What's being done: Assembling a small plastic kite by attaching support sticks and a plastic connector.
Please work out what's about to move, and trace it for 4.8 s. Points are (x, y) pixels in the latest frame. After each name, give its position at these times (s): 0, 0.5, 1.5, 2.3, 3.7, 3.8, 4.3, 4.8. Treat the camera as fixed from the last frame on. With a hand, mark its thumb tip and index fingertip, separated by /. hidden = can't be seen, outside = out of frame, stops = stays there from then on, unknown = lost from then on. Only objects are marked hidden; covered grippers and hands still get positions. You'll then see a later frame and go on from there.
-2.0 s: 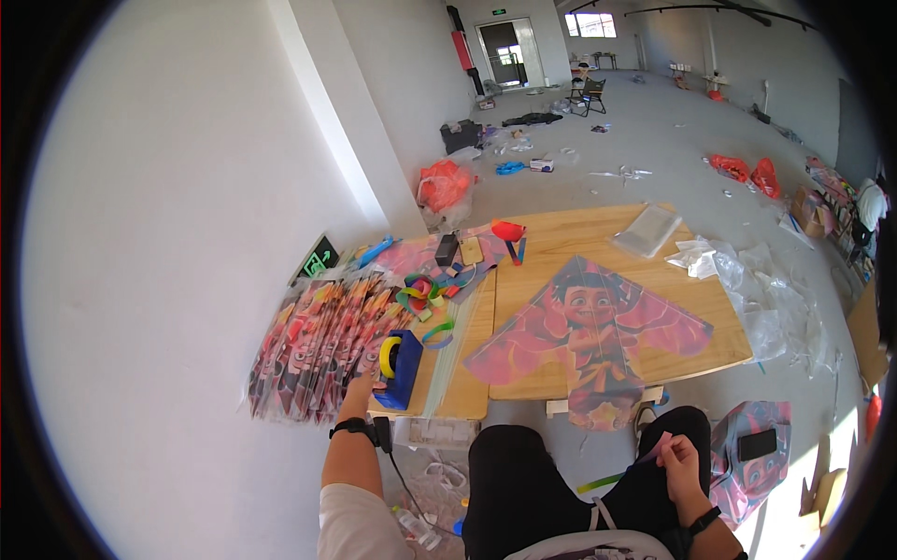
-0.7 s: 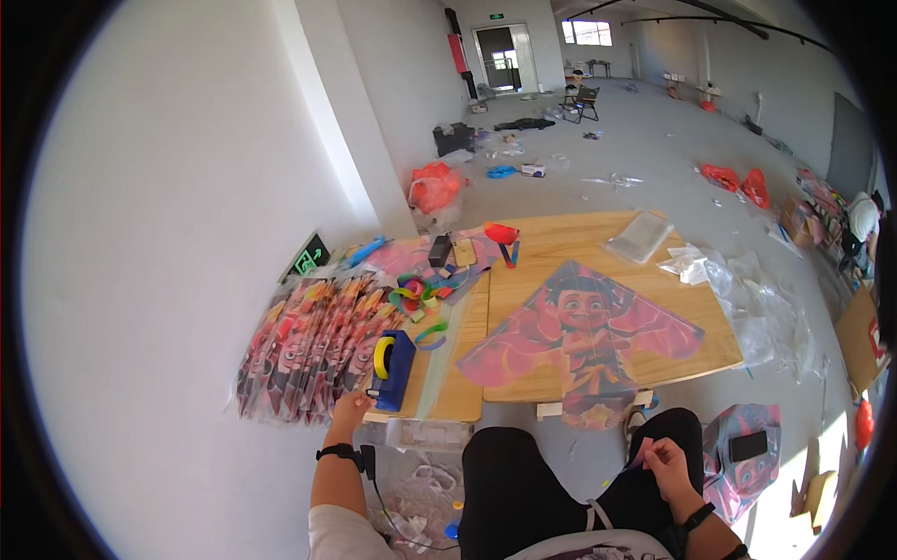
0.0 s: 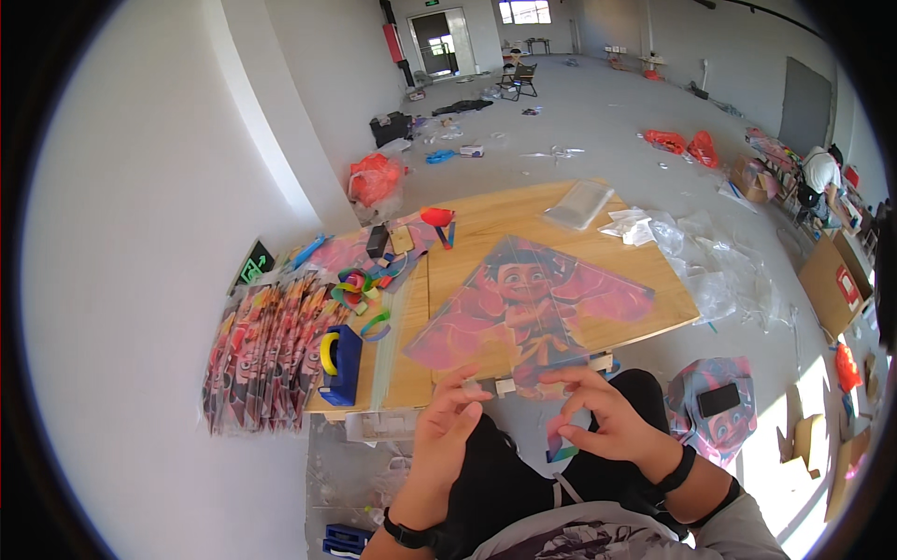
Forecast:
rainbow ribbon strip: (555, 442) (566, 466) (568, 447) (560, 460) (584, 451) stops
left hand: (480, 412)/(483, 398) (561, 421)/(559, 411) (558, 430)/(550, 405) (559, 437)/(538, 369) (511, 388)/(559, 392) (511, 387)/(558, 391) stops
right hand: (563, 432)/(568, 425) (579, 454)/(583, 450) (587, 413)/(585, 411) (563, 445)/(563, 438) (573, 421)/(574, 419) stops

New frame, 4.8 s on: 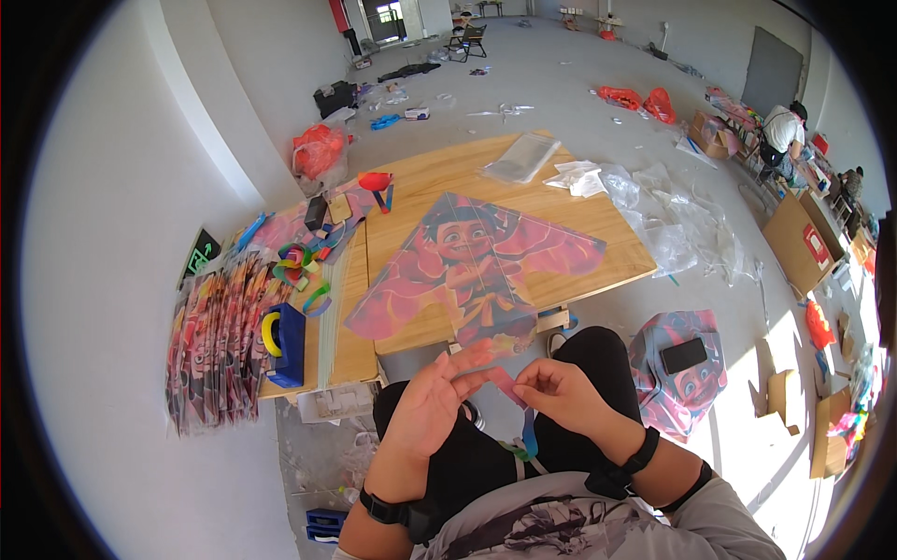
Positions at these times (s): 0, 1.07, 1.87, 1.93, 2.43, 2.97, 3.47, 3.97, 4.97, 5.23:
left hand: (438, 355)/(488, 356) (445, 358)/(488, 360) (447, 362)/(483, 362) (448, 361)/(483, 361) (447, 363)/(479, 364) (443, 362)/(491, 369) (442, 358)/(488, 364) (442, 358)/(485, 364) (453, 369)/(491, 374) (467, 378)/(497, 379)

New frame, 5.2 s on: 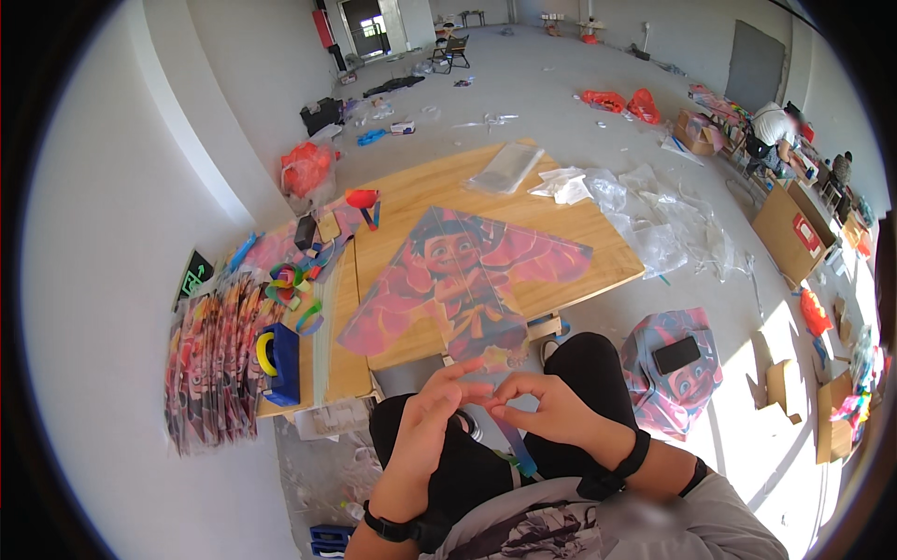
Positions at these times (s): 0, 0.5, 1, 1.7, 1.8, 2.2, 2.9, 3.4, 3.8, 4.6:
rainbow ribbon strip: (516, 442) (520, 446) (516, 443) (471, 427) (466, 430) (413, 375) (402, 391) stops
left hand: (454, 391)/(484, 391) (489, 410)/(485, 385) (488, 407)/(483, 386) (450, 397)/(442, 381) (446, 396)/(443, 384) (416, 382)/(420, 384) (401, 396)/(399, 406) (405, 397)/(401, 409) stops
right hand: (499, 415)/(497, 407) (500, 418)/(500, 414) (500, 415)/(500, 408) (440, 367)/(444, 360) (434, 355)/(438, 348) (401, 319)/(405, 314) (389, 343)/(392, 338) (389, 347)/(392, 341) stops

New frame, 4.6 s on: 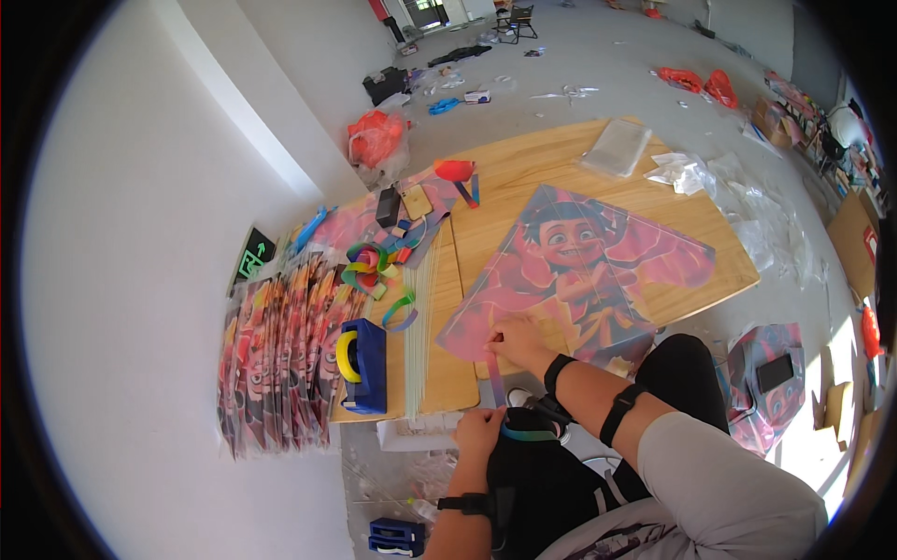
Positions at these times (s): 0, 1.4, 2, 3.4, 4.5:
rainbow ribbon strip: (499, 398) (497, 400) (497, 396) (499, 389) (490, 375)
left hand: (504, 408)/(500, 421) (502, 409)/(498, 421) (501, 408)/(498, 420) (505, 397)/(496, 396) (521, 384)/(510, 388)
right hand: (488, 349)/(493, 345) (489, 351)/(492, 342) (487, 342)/(494, 335) (557, 387)/(539, 374) (707, 361)/(703, 359)

